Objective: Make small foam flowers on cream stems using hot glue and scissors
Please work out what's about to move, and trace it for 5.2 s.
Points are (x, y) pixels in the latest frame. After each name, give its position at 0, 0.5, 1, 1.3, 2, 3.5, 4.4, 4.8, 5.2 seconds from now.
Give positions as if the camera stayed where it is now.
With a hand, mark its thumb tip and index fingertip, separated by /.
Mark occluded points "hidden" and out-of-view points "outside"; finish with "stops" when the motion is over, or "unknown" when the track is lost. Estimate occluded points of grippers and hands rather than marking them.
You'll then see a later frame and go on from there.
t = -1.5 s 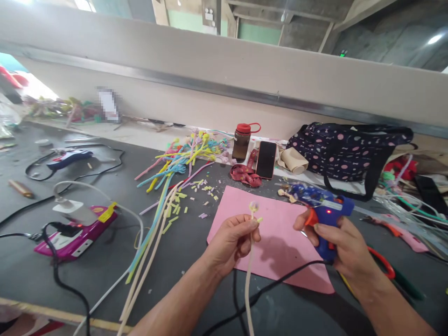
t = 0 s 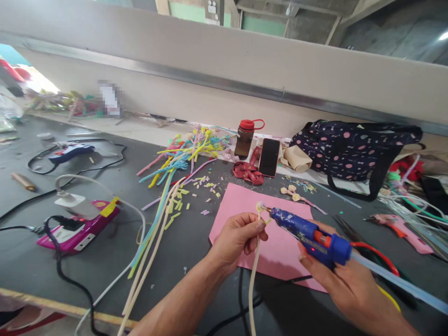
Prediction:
blue hot glue gun: (312, 235) (309, 237) (310, 234) (311, 237) (309, 236) (275, 218) stops
small flower on a cream stem: (256, 256) (255, 256) (255, 256) (254, 256) (254, 255) (255, 264) (249, 267) (247, 271) (247, 272)
left hand: (265, 221)/(261, 231) (266, 219)/(261, 229) (266, 220)/(261, 230) (265, 220)/(261, 229) (264, 219)/(261, 228) (268, 227)/(265, 240) (275, 240)/(275, 251) (275, 245)/(276, 256) (276, 246)/(277, 257)
right hand: (304, 257)/(299, 229) (303, 261)/(299, 230) (302, 256)/(296, 231) (304, 259)/(297, 234) (303, 258)/(296, 233) (288, 228)/(282, 224) (295, 223)/(292, 228) (289, 231)/(291, 238) (288, 234)/(291, 240)

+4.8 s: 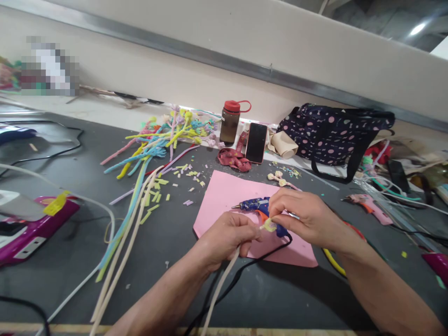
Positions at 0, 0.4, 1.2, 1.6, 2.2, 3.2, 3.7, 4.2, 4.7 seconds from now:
right hand: (276, 217)/(277, 224) (275, 220)/(278, 226) (273, 221)/(279, 227) (273, 222)/(277, 228) (273, 221)/(274, 228) (276, 214)/(261, 212) (275, 214)/(258, 222) (275, 239)/(261, 221) (273, 238)/(262, 224)

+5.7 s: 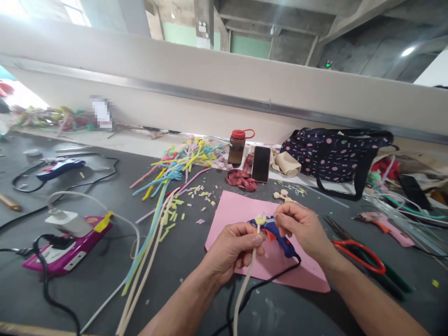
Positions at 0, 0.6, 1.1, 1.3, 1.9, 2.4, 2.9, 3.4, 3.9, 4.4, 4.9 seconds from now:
small flower on a cream stem: (251, 268) (250, 268) (247, 268) (247, 269) (246, 271) (246, 265) (245, 263) (245, 263) (245, 263) (235, 269) (248, 275)
scissors with red and yellow handles: (340, 251) (340, 251) (340, 251) (340, 251) (340, 251) (340, 251) (340, 251) (340, 251) (340, 251) (383, 263) (344, 257)
left hand: (263, 236)/(258, 243) (266, 238)/(259, 243) (267, 239)/(263, 245) (266, 240)/(264, 245) (267, 241)/(265, 247) (261, 228)/(257, 239) (255, 226)/(260, 234) (258, 227)/(260, 236) (258, 227)/(260, 235) (260, 237)/(262, 250) (272, 253)/(270, 264)
right hand: (276, 216)/(277, 222) (267, 226)/(267, 227) (266, 231)/(265, 231) (267, 232)/(265, 232) (267, 234)/(264, 233) (268, 230)/(260, 227) (270, 225)/(270, 231) (323, 232)/(321, 237) (358, 273)/(347, 244) (361, 270)/(354, 237) (318, 277)/(306, 237)

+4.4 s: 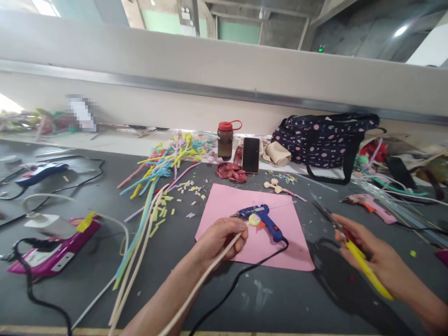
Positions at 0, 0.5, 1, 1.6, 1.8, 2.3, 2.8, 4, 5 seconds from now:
small flower on a cream stem: (220, 258) (232, 262) (246, 258) (241, 234) (243, 236) (246, 237) stops
scissors with red and yellow handles: (346, 239) (303, 240) (289, 229) (263, 235) (261, 235) stops
left hand: (245, 226)/(246, 237) (255, 239)/(254, 250) (251, 225)/(251, 230) (247, 222)/(246, 224) (250, 225)/(250, 224) (251, 228)/(253, 224) (252, 226)/(254, 221) (251, 224)/(253, 223) (251, 222)/(254, 219)
right hand: (343, 249)/(337, 219) (301, 258)/(290, 222) (281, 243)/(282, 213) (260, 256)/(259, 221) (258, 253)/(257, 220) (260, 247)/(258, 218) (256, 249)/(257, 217) (260, 247)/(257, 218) (262, 245)/(257, 218)

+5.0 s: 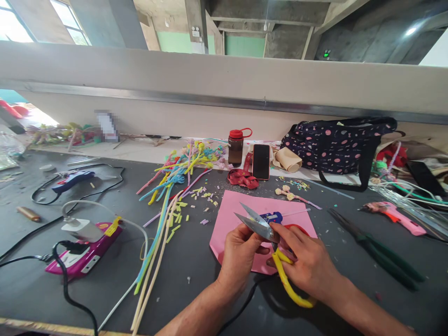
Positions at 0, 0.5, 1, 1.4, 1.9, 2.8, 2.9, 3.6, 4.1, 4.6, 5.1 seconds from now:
small flower on a cream stem: (265, 245) (265, 245) (265, 245) (279, 244) (282, 254) (275, 254) stops
scissors with red and yellow handles: (276, 243) (277, 242) (278, 244) (293, 237) (296, 236) (290, 245) stops
left hand: (267, 230)/(269, 226) (267, 228)/(268, 227) (267, 228)/(268, 227) (266, 227)/(268, 232) (268, 229)/(272, 233) (266, 233)/(269, 237) stops
right hand: (278, 253)/(272, 225) (281, 252)/(273, 226) (280, 254)/(273, 227) (285, 252)/(285, 222) (288, 248)/(286, 222) (286, 259)/(282, 227) (286, 259)/(282, 228) (283, 258)/(281, 228) stops

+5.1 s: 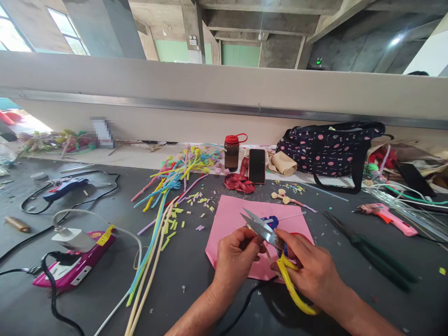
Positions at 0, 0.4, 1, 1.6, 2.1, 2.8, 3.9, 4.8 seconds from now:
small flower on a cream stem: (270, 259) (272, 264) (259, 264) (252, 269) (252, 282) (252, 283) (249, 281) (257, 275)
scissors with red and yellow handles: (281, 249) (293, 243) (328, 241) (326, 246) (318, 236) stops
left hand: (263, 238)/(263, 241) (262, 236)/(262, 242) (257, 233)/(261, 239) (259, 235)/(266, 246) (272, 252)/(274, 265) (279, 260)/(278, 275) (277, 257)/(279, 272) (271, 249)/(266, 258)
right hand: (281, 260)/(276, 232) (286, 255)/(287, 226) (327, 253)/(328, 229) (340, 259)/(328, 235) (312, 257)/(300, 238) (287, 286)/(275, 257) (286, 278)/(278, 258) (281, 248)/(274, 238)

